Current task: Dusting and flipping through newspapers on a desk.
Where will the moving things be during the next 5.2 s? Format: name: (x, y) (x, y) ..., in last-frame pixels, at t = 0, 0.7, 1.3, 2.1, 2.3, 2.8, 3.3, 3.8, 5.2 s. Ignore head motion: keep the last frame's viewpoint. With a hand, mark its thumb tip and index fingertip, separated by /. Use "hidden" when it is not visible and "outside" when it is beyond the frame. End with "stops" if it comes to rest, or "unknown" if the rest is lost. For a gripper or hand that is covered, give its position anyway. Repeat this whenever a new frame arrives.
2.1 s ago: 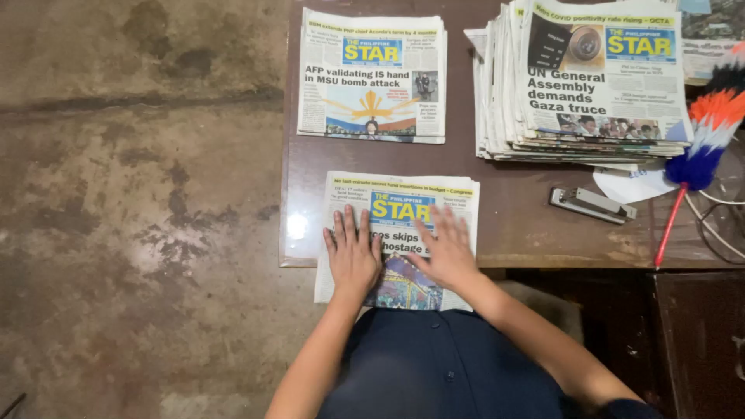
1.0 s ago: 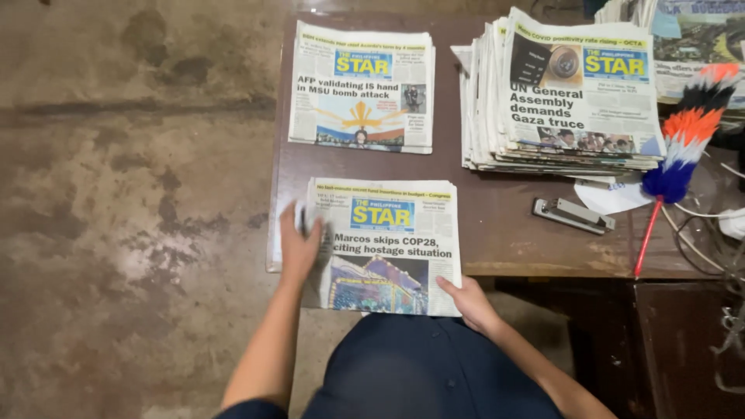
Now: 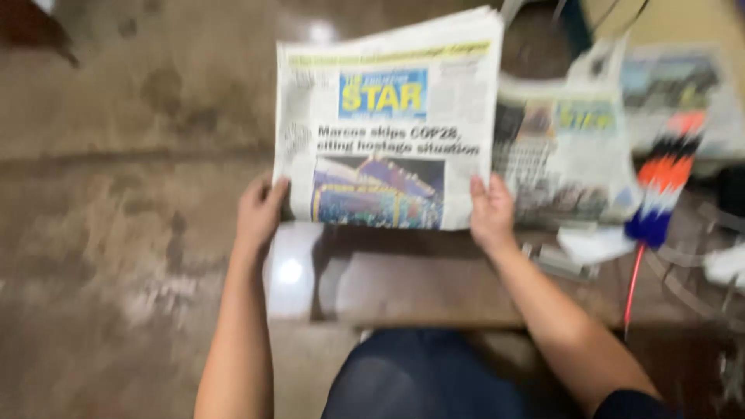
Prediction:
Philippine Star newspaper with 'Marcos skips COP28' headline: (382, 134) (348, 145) (344, 135) stops
Philippine Star newspaper with 'UN General Assembly' headline: (561, 151) (561, 151) (561, 151) (561, 151) (561, 151) (561, 151) (547, 128) (542, 139) (534, 168)
left hand: (284, 180)/(282, 183) (290, 184)/(291, 186) (331, 161)/(310, 140) (342, 152)/(325, 128) (339, 146)/(317, 120) (468, 189)/(462, 187) (503, 195)/(473, 169) (497, 194)/(470, 166) (457, 203)/(439, 190)
right hand: (475, 172)/(467, 180) (414, 179)/(427, 175) (392, 174)/(413, 143) (382, 186)/(391, 158) (414, 260)/(419, 236) (614, 232)/(628, 225) (588, 195)/(602, 187) (585, 197)/(606, 190) (596, 222)/(600, 222)

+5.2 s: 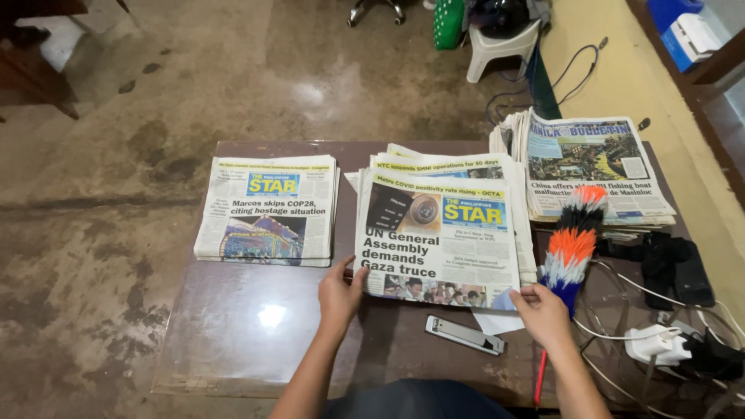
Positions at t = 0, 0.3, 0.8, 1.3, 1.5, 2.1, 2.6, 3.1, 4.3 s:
left hand: (364, 272)/(351, 258) (363, 271)/(355, 259) (367, 266)/(362, 255) (361, 264)/(356, 235) (374, 229)/(360, 204) (380, 204)/(368, 186) (385, 188)/(381, 178) (399, 190)/(414, 180) (466, 254)/(470, 252)
right hand: (513, 296)/(521, 295) (516, 295)/(519, 295) (509, 299)/(515, 296) (512, 303)/(519, 296) (515, 307)/(523, 296) (517, 313)/(522, 302) (517, 312)/(523, 304) (517, 306)/(524, 297) (489, 258)/(489, 251)

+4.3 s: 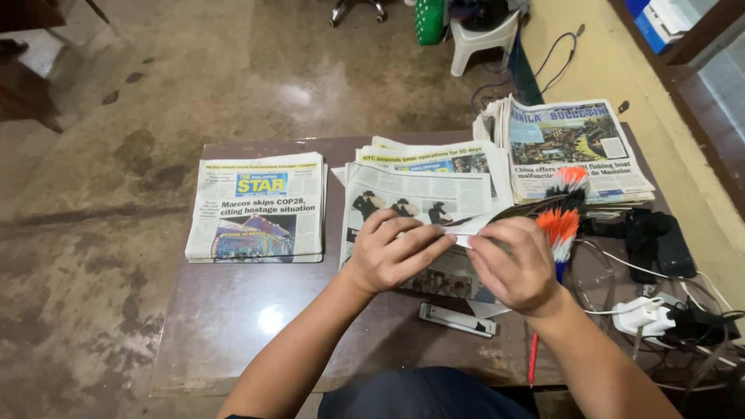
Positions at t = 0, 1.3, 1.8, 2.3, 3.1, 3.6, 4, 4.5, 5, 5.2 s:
Philippine Star newspaper with 'UN General Assembly' headline: (431, 233) (530, 251) (553, 211) (505, 191) (452, 228) (451, 225) (448, 222) (449, 229) (444, 234) (443, 233)
left hand: (445, 240)/(450, 238) (442, 257)/(434, 242) (415, 258)/(419, 254) (415, 283)/(420, 292) (395, 307)/(391, 304) (389, 322)/(390, 330) (387, 352)/(384, 353) (376, 356)/(374, 352) (370, 357)/(369, 351) (370, 361)/(364, 347)
right hand: (470, 244)/(469, 237) (594, 171)/(572, 154) outside (389, 48)/outside (399, 262)/(405, 228) (380, 263)/(395, 228) (381, 263)/(394, 226) (520, 271)/(531, 263) (522, 323)/(529, 312) (523, 319)/(532, 313)

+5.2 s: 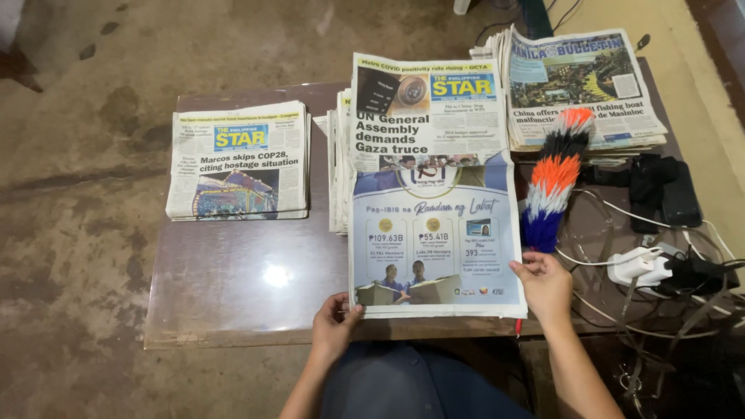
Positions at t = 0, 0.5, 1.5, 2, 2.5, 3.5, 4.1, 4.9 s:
Philippine Star newspaper with 'UN General Assembly' headline: (434, 180) (435, 175) (359, 182) (365, 189) (371, 197) (364, 191) (368, 179) (360, 181)
multicolored feather duster with red handle: (549, 190) (549, 190) (549, 190) (549, 190) (560, 191) (442, 182) (227, 175) (404, 134)
left hand: (359, 309)/(353, 296) (404, 313)/(379, 278) (256, 289)/(270, 281) (207, 298)/(211, 293) (202, 276)/(217, 271) (244, 194)/(239, 161) (231, 180)/(219, 141) (218, 179)/(194, 127)
right hand: (514, 267)/(523, 260) (519, 242)/(516, 238) (426, 229)/(438, 198) (499, 230)/(508, 215) (542, 282)/(547, 279) (463, 298)/(467, 278) (345, 268)/(334, 249) (415, 272)/(413, 261)

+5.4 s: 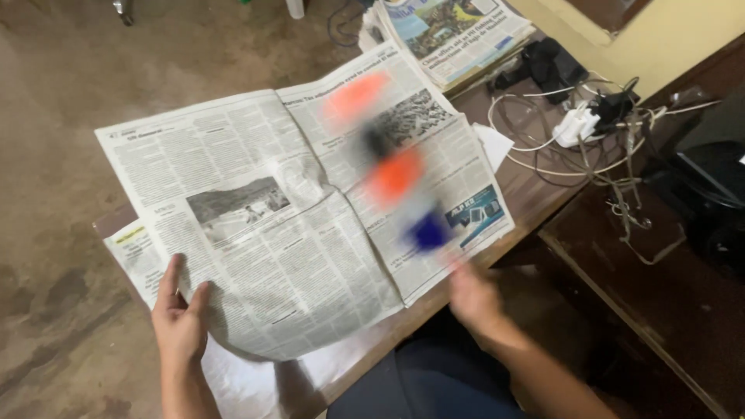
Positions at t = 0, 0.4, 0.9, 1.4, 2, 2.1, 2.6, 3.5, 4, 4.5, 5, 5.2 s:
Philippine Star newspaper with 'UN General Assembly' headline: (338, 198) (344, 200) (340, 201) (341, 201) (341, 201) (342, 201) (344, 202) (347, 206) (364, 207) (349, 207) stops
multicolored feather duster with red handle: (404, 192) (438, 209) (379, 158) (384, 129) (513, 127) (507, 129) stops
left hand: (206, 290)/(178, 260) (219, 294)/(179, 261) (216, 296)/(176, 262) (216, 297)/(175, 266) (218, 295)/(210, 279) (217, 295)/(210, 279) (224, 308)/(191, 271) (235, 295)/(184, 264) (235, 293)/(180, 264) (211, 268)/(216, 272) (204, 270)/(205, 281) (204, 272)/(205, 279)
right hand: (454, 281)/(450, 260) (501, 283)/(498, 274) (472, 221)/(457, 187) (463, 205)/(451, 176) (529, 214)/(533, 201) (514, 206)/(516, 194) (504, 202)/(508, 198) (526, 193)/(528, 190) (348, 255)/(348, 260) (286, 338)/(288, 335) (366, 200)/(369, 182) (364, 200)/(367, 180)

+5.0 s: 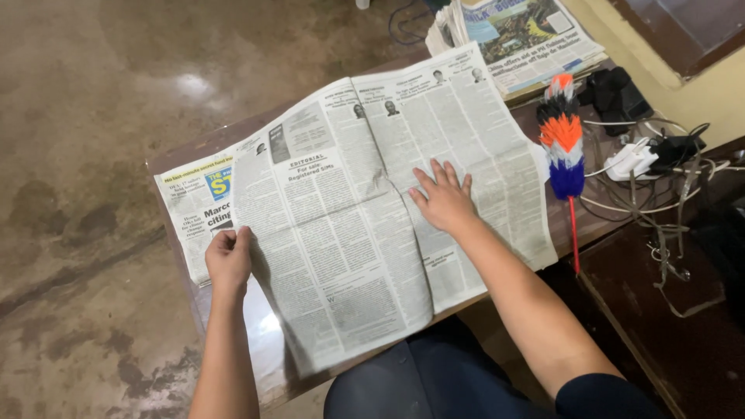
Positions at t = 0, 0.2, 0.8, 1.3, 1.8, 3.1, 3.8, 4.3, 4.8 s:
multicolored feather duster with red handle: (563, 145) (563, 145) (563, 145) (563, 145) (575, 127) (369, 201) (406, 260) (518, 210) (491, 244)
left hand: (245, 230)/(245, 241) (245, 232)/(244, 238) (243, 220)/(231, 189) (244, 218)/(235, 203) (233, 200)/(211, 172) (249, 208)/(224, 178) (273, 254)/(273, 238) (293, 285)/(287, 270) (310, 299)/(310, 293)
right hand: (411, 190)/(415, 173) (410, 190)/(415, 171) (409, 190)/(414, 171) (535, 201)/(545, 185) (577, 229)/(583, 222) (463, 267)/(457, 248) (479, 320)/(480, 319) (521, 306)/(525, 306) (551, 307)/(554, 307)

